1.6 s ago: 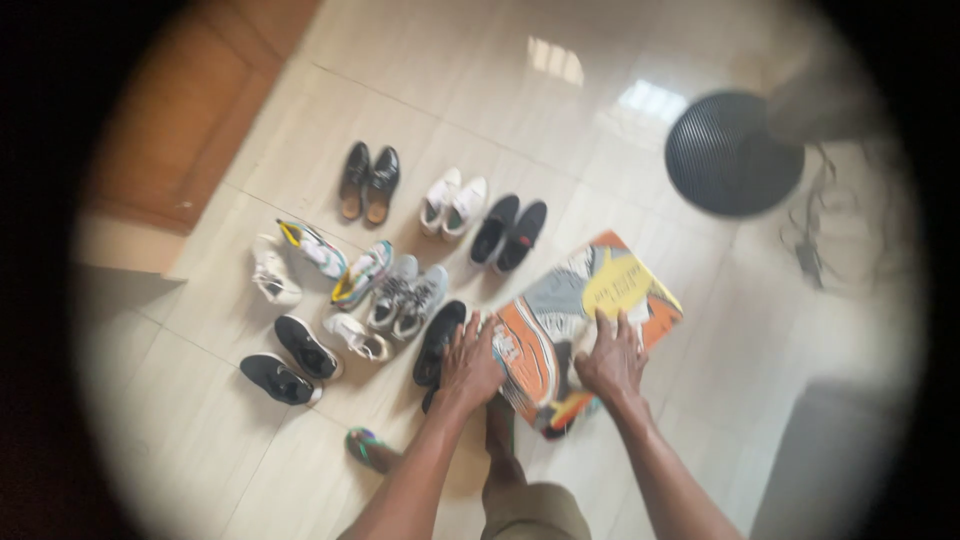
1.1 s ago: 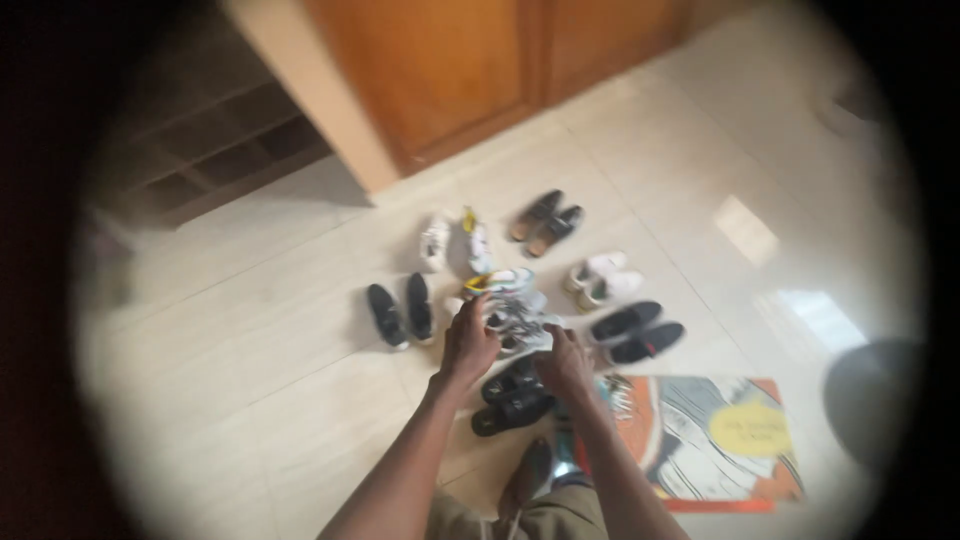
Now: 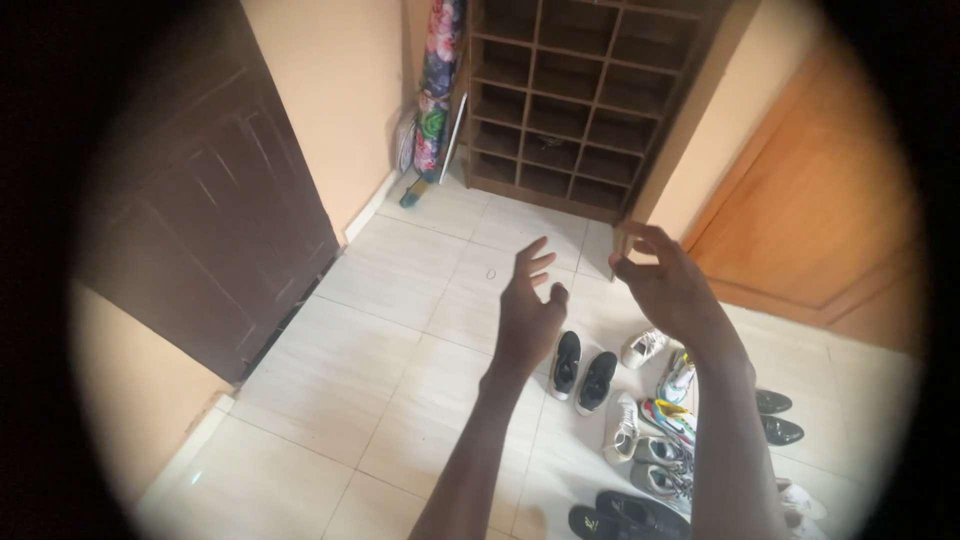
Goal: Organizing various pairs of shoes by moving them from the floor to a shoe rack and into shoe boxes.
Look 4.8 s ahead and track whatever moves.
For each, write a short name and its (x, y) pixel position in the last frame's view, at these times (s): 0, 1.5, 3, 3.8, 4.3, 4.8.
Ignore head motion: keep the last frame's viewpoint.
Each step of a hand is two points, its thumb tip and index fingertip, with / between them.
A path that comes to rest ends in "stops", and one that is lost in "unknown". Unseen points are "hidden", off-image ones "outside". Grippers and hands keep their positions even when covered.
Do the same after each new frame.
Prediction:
left hand: (560, 288)/(541, 238) (496, 36)/(482, 5) outside outside outside unknown
right hand: (615, 260)/(629, 226) outside outside outside outside outside

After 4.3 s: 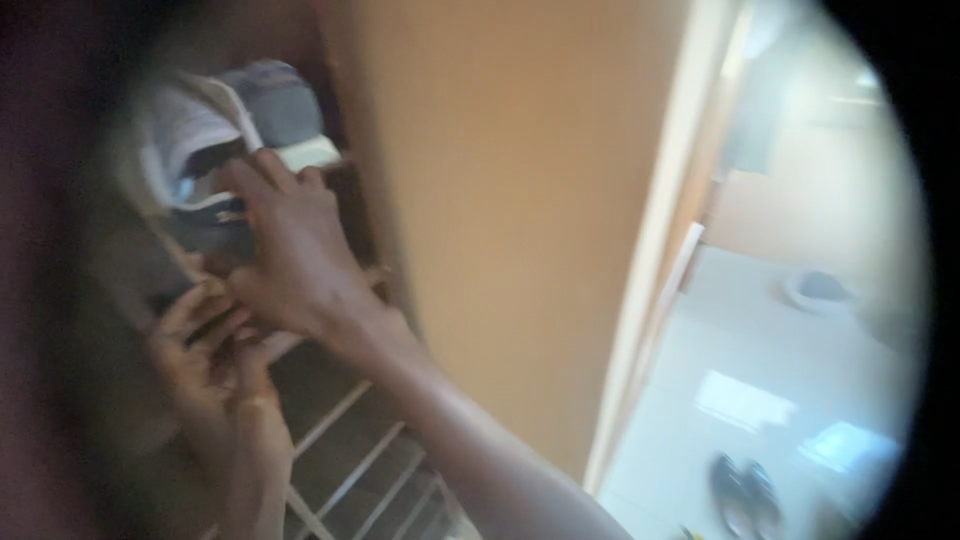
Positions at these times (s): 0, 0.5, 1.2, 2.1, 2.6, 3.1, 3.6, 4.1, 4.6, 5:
beige and grey sneaker: (192, 172) (472, 262) hidden hidden hidden hidden hidden hidden outside outside
right hand: (210, 263)/(213, 188) (444, 447)/(469, 304) unknown

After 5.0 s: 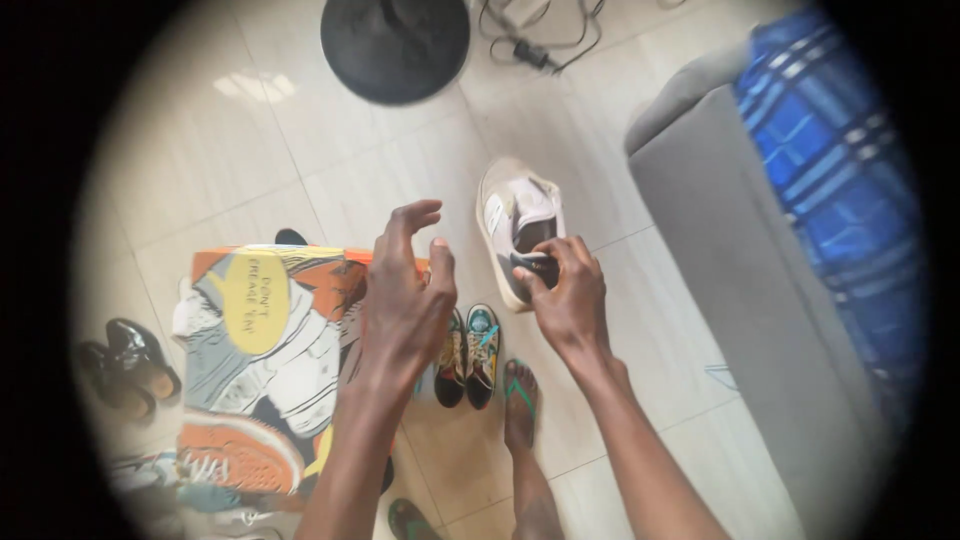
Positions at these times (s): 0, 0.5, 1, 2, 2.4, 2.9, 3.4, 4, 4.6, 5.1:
beige and grey sneaker: (519, 229) (500, 239) (489, 234) (451, 408) (451, 408) hidden hidden hidden hidden hidden
left hand: (434, 240)/(428, 206) (458, 258)/(442, 213) (453, 263)/(434, 219) outside unknown
right hand: (519, 274)/(535, 255) (515, 286)/(517, 279) (514, 295)/(505, 280) outside outside outside unknown

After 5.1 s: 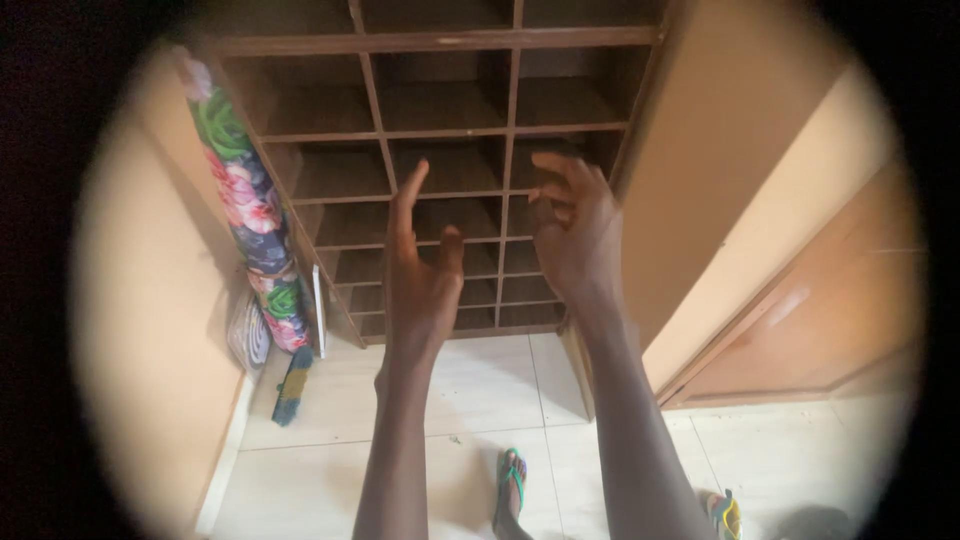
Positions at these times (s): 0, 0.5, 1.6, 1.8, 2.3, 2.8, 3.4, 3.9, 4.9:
beige and grey sneaker: hidden hidden outside outside outside outside outside (547, 102) outside
left hand: (459, 222)/(420, 168) (450, 141)/(423, 86) (449, 132)/(437, 80) (447, 133)/(436, 84) (455, 143)/(444, 96) (463, 139)/(455, 96) (482, 150)/(486, 100) (442, 155)/(455, 107) outside
right hand: (538, 196)/(538, 161) (543, 124)/(548, 90) (689, 30)/outside (685, 17)/outside (618, 5)/outside outside (598, 50)/(620, 31) (526, 145)/(562, 131) outside

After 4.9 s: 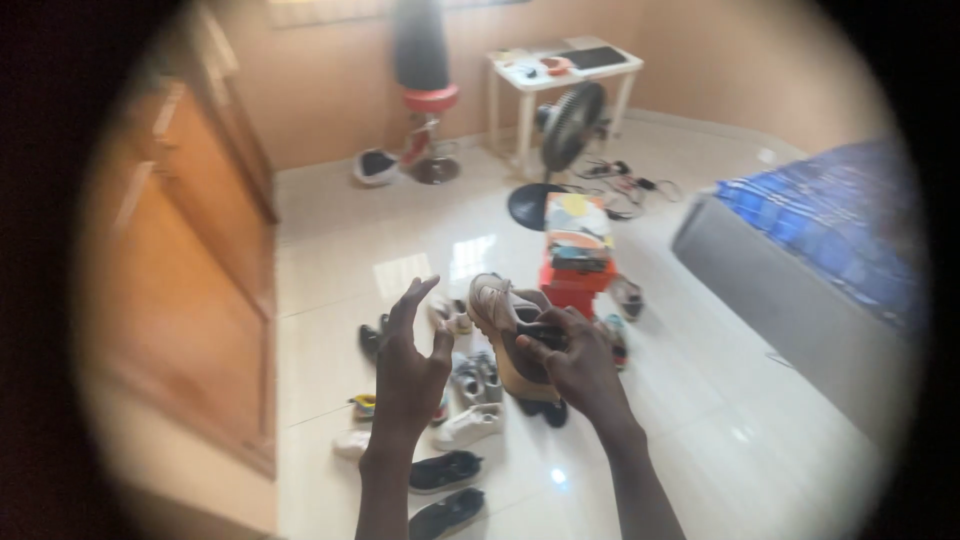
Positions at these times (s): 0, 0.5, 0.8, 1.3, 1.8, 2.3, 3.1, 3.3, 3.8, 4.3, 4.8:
beige and grey sneaker: (513, 330) (702, 271) (736, 235) (782, 197) (814, 205) (783, 196) (715, 220) (707, 235) (694, 247) (683, 260) (695, 211)
left hand: (442, 330)/(431, 280) (656, 253)/(652, 214) (697, 197)/(703, 160) (715, 160)/(717, 138) (749, 153)/(744, 136) (728, 147)/(721, 134) (694, 175)/(689, 166) (685, 191)/(679, 185) (677, 212)/(668, 209) (671, 214)/(662, 209) (679, 184)/(667, 177)
right hand: (521, 341)/(535, 323) (717, 277)/(732, 271) (752, 230)/(768, 226) (793, 198)/(809, 199) (829, 199)/(839, 198) (796, 187)/(803, 189) (728, 227)/(731, 229) (721, 243)/(723, 245) (708, 263)/(711, 263) (707, 280)/(694, 277) (692, 216)/(684, 212)

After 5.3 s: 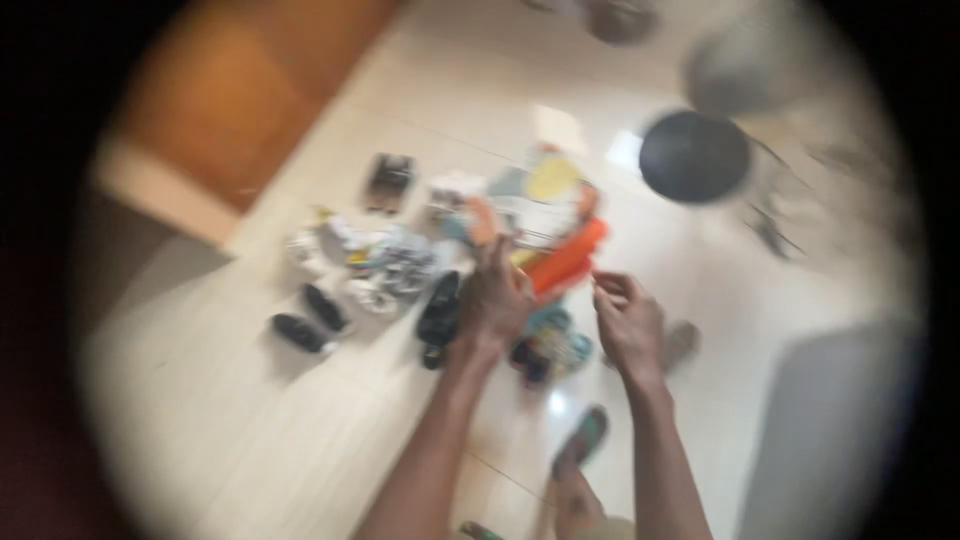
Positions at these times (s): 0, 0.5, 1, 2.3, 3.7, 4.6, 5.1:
left hand: (521, 274)/(513, 240) (189, 366)/(177, 335) outside outside outside outside outside
right hand: (595, 290)/(595, 277) (226, 336)/(213, 319) outside outside outside outside outside

